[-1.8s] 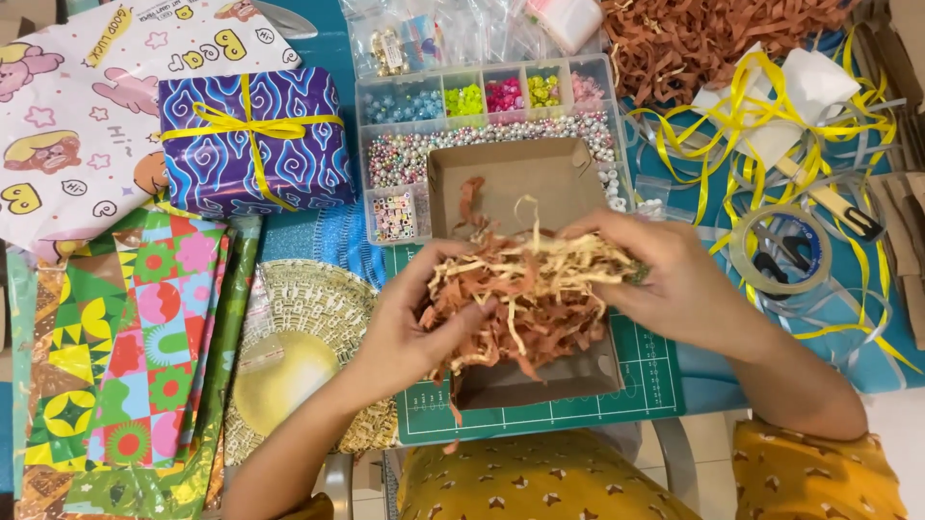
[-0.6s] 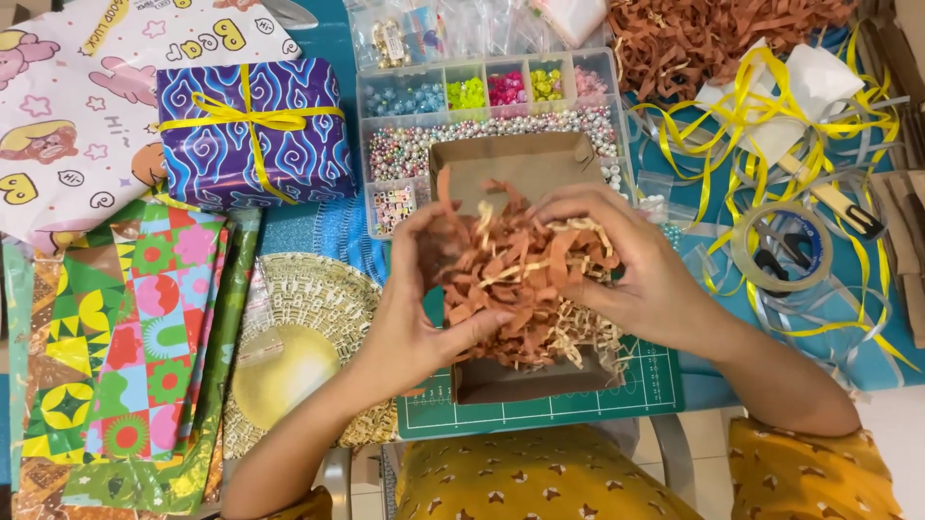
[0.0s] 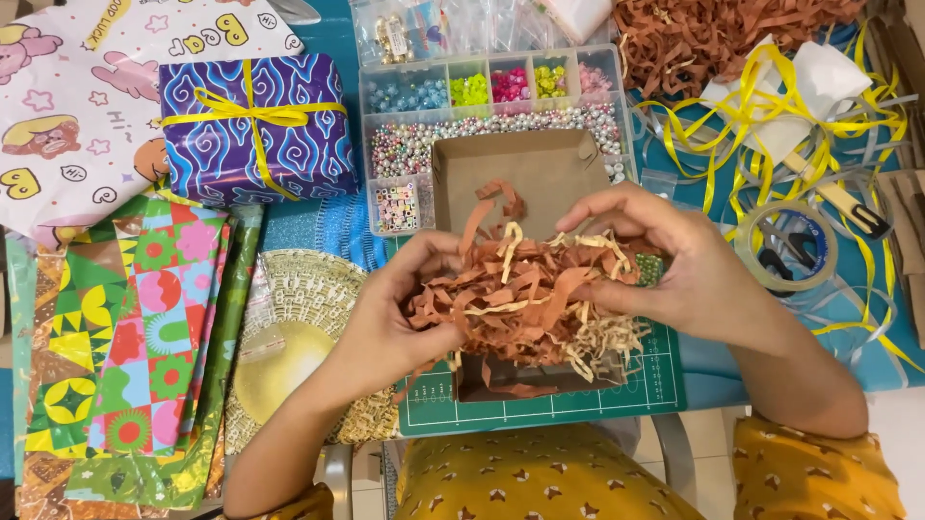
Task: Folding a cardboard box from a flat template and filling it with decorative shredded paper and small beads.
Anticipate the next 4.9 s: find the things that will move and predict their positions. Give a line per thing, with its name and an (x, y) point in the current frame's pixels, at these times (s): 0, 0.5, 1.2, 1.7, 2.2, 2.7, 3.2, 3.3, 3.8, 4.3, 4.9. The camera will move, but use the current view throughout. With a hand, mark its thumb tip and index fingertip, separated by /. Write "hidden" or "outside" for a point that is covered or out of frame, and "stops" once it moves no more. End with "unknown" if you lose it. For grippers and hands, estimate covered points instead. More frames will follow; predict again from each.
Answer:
bunch of brown and cream shredded paper: (526, 300) (528, 316) (510, 338) (506, 326) (519, 336) (541, 329) (532, 331) (527, 328) (515, 331) (532, 325) (520, 321)
left hand: (464, 325)/(471, 263) (489, 324)/(487, 274) (401, 244)/(431, 222) (439, 327)/(406, 297) (455, 338)/(429, 336) (509, 407)/(510, 329) (497, 310)/(482, 268) (491, 299)/(479, 262) (488, 300)/(482, 269) (462, 396)/(429, 264) (511, 398)/(491, 360)
right hand: (579, 293)/(567, 226) (555, 289)/(539, 251) (546, 345)/(491, 335) (505, 374)/(490, 340) (538, 314)/(503, 290) (631, 291)/(591, 283) (617, 294)/(582, 289) (602, 312)/(543, 302) (543, 402)/(515, 359) (596, 414)/(557, 398) (586, 358)/(559, 339)

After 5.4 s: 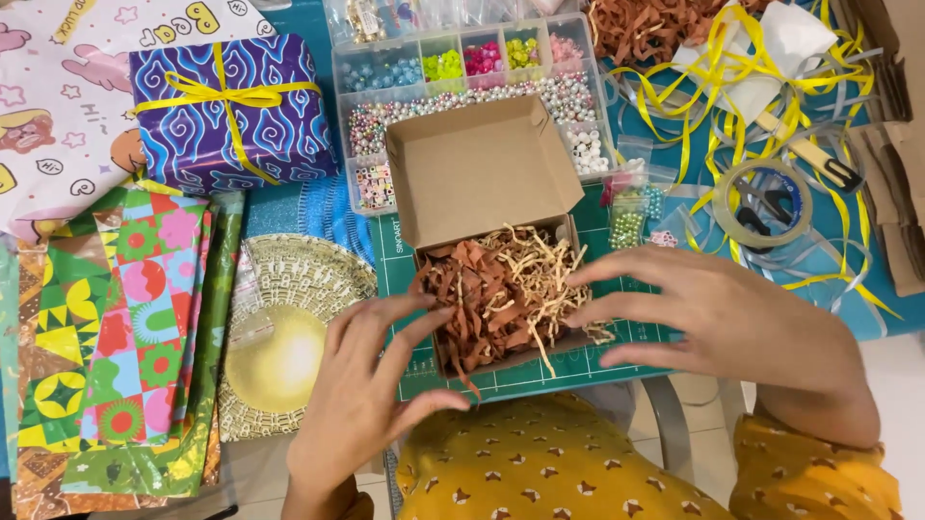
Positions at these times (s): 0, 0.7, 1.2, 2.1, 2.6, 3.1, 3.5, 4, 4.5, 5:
bunch of brown and cream shredded paper: (502, 296) (496, 297) (490, 308) (477, 312) (489, 308) (503, 304) (499, 302) (507, 288) (498, 295) (497, 300)
left hand: (475, 408)/(442, 312) (469, 384)/(434, 285) (456, 398)/(396, 284) (401, 361)/(392, 337) (462, 437)/(445, 363) (513, 414)/(491, 321) (516, 402)/(477, 340) (526, 397)/(484, 365) (518, 382)/(468, 340) (445, 338)/(423, 267)
right hand: (605, 364)/(578, 323) (594, 344)/(577, 330) (554, 343)/(521, 320) (485, 344)/(461, 322) (530, 335)/(519, 311) (544, 343)/(528, 320) (512, 322)/(483, 285) (546, 401)/(552, 346) (514, 297)/(517, 278) (481, 316)/(468, 294)

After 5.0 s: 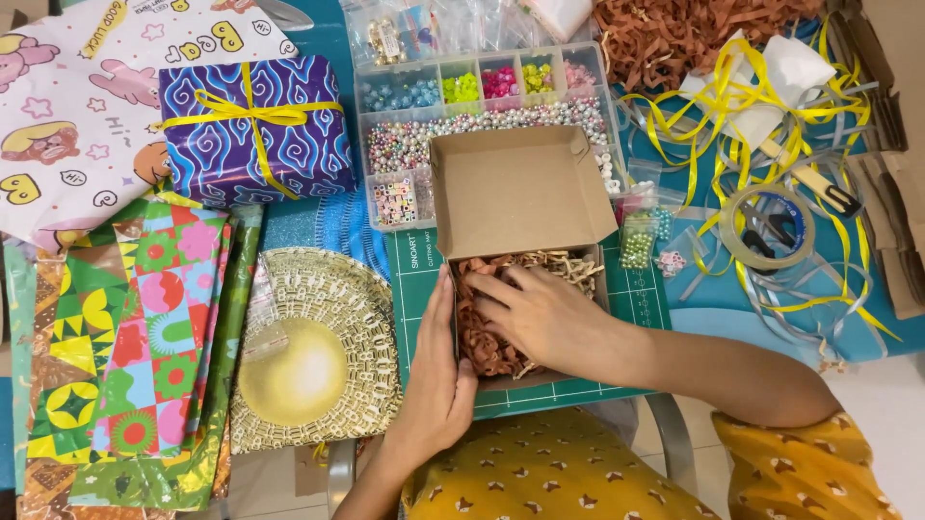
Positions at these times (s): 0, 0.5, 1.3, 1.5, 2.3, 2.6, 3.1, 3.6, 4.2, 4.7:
left hand: (465, 352)/(446, 281) (525, 418)/(500, 342) (537, 417)/(517, 373) (515, 420)/(493, 363) (459, 385)/(428, 314) (483, 373)/(435, 287) (488, 373)/(437, 290) (487, 374)/(439, 292) (479, 375)/(439, 297) (444, 358)/(428, 303)
right hand: (496, 329)/(484, 307) (532, 377)/(536, 343) (509, 357)/(491, 306) (563, 342)/(548, 305) (636, 325)/(651, 324) (631, 304)/(617, 288) (622, 299)/(606, 283) (616, 296)/(608, 285) (602, 302)/(571, 286) (526, 342)/(506, 310)

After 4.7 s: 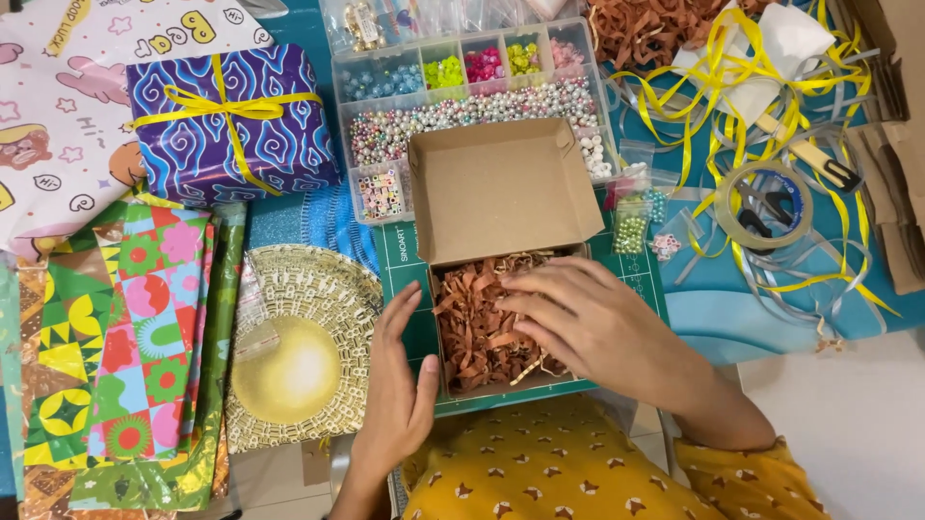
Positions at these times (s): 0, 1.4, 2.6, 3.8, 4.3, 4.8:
bunch of brown and cream shredded paper: (499, 321) (498, 304) (513, 308) (511, 313) (503, 308) (516, 317)
left hand: (432, 354)/(415, 299) (532, 425)/(485, 359) (551, 398)/(472, 315) (533, 436)/(490, 350) (541, 422)/(491, 353) (484, 395)/(411, 281)
right hand: (515, 335)/(494, 303) (508, 350)/(473, 317) (523, 373)/(529, 328) (571, 342)/(555, 315) (509, 346)/(511, 301) (569, 369)/(557, 363)

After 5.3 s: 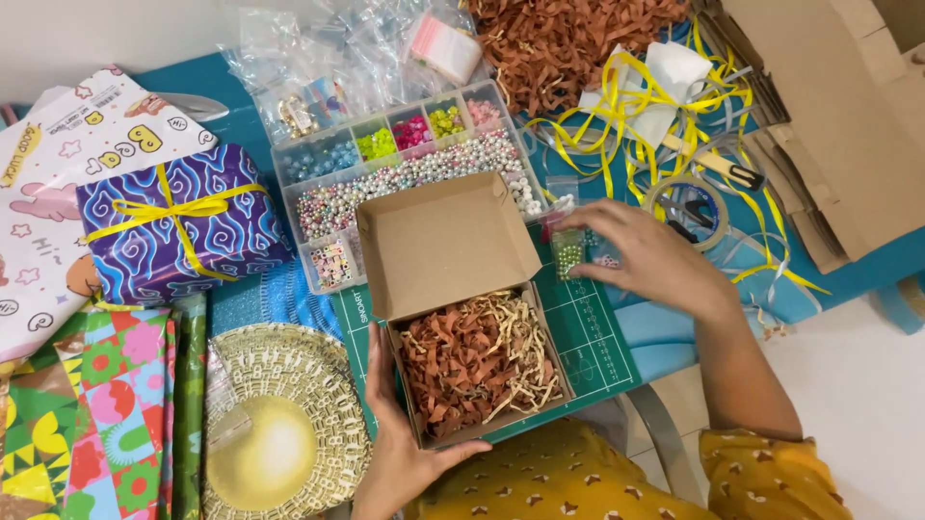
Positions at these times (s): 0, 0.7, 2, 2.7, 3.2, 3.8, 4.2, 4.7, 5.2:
bag of pale green pearl beads: (569, 259) (569, 267) (508, 317) stops
bag of olive green translucent beads: (567, 235) (567, 235) (567, 235) (567, 235) (557, 245) (552, 264) (435, 340) (439, 340) (434, 334)
left hand: (490, 451)/(372, 346) (490, 437)/(378, 344) (494, 441)/(388, 345) (487, 438)/(379, 345) (485, 436)/(380, 345) (494, 436)/(392, 344) (495, 435)/(397, 348) (488, 430)/(413, 357) (489, 435)/(407, 359)
right hand: (573, 275)/(558, 234) (561, 256)/(569, 219) (501, 310)/(500, 296) (587, 210)/(580, 201) (562, 234)/(573, 203) (576, 266)/(564, 223) (419, 341)/(408, 332) (427, 317)/(412, 329) (478, 288)/(490, 270)

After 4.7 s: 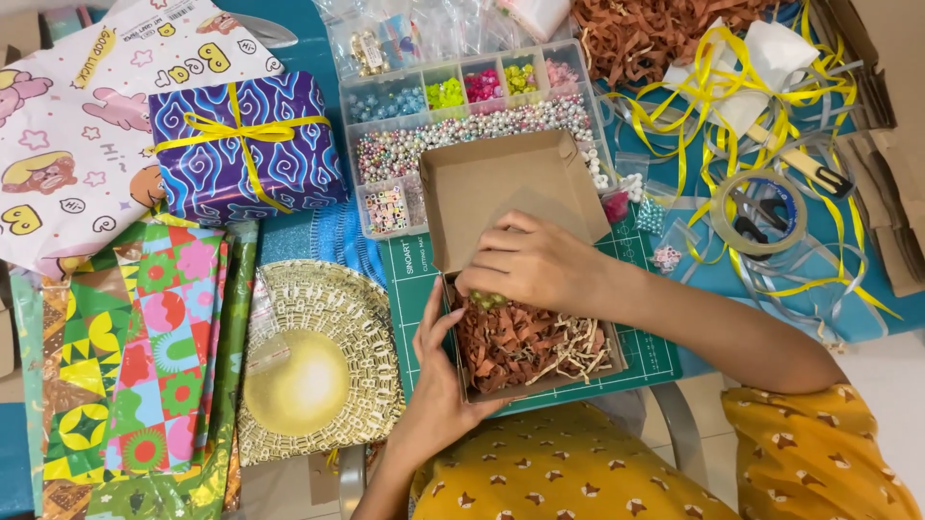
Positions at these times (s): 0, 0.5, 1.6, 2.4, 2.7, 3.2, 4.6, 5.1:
bag of magenta beads: (616, 207) hidden (538, 368) (491, 379) (502, 368) stops
bag of white beads: (632, 186) (632, 186) (632, 186) (632, 186) (632, 186) (629, 195) (573, 345) (575, 345)
right hand: (480, 273)/(464, 281) (542, 248)/(558, 231) (556, 358)/(546, 345) (507, 378)/(494, 362) (650, 199)/(640, 189) (633, 183)/(634, 163) (622, 355)/(596, 342) (658, 208)/(657, 189)

